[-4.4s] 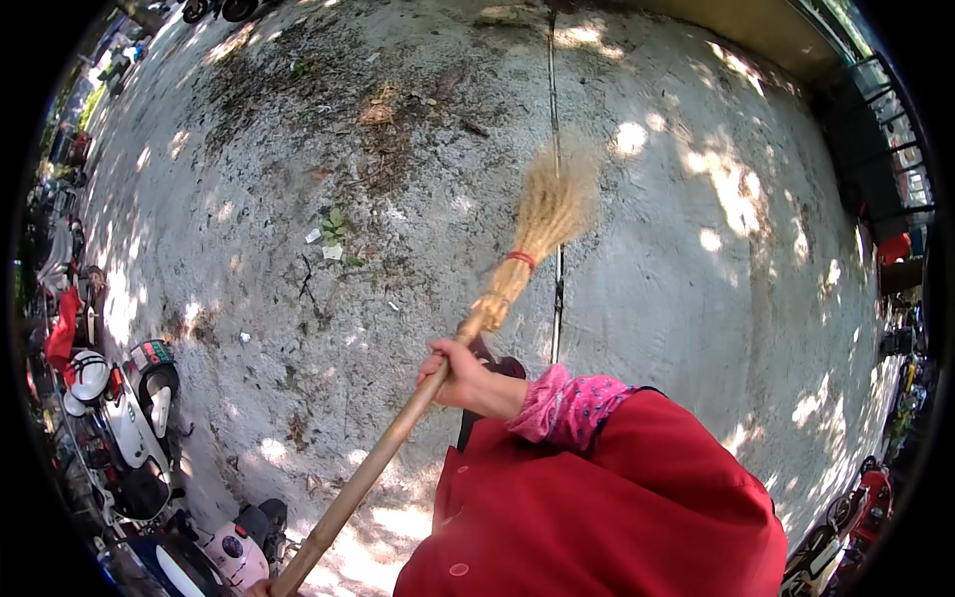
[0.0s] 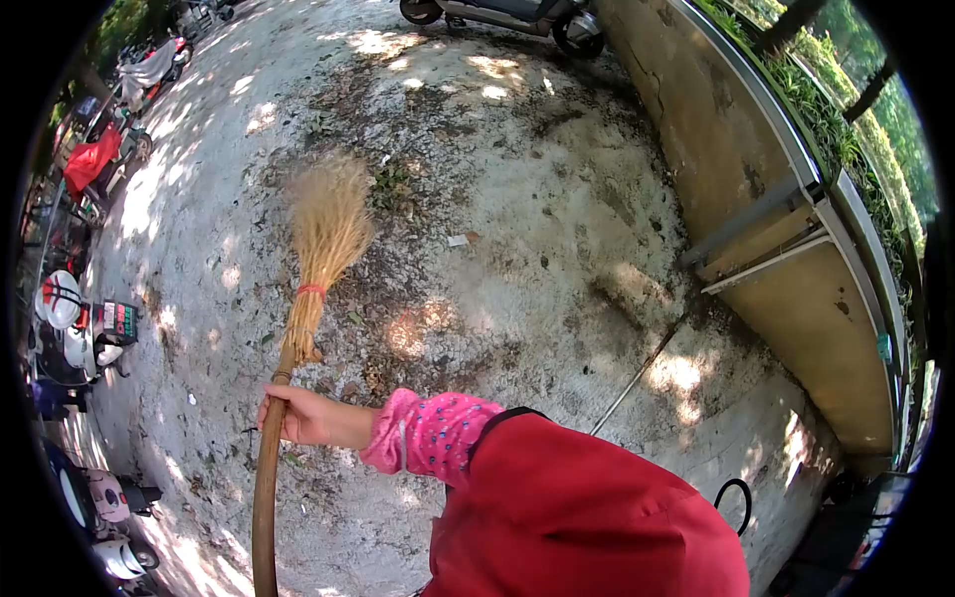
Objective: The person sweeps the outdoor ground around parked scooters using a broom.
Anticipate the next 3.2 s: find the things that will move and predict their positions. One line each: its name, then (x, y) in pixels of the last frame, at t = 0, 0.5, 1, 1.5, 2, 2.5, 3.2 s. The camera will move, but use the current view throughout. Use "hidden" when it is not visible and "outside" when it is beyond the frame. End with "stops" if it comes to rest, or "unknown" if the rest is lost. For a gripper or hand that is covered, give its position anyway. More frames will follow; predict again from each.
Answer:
straw broom with bamboo handle: hidden (384, 366) (386, 340) (390, 307) (368, 478) (111, 379) (156, 445)

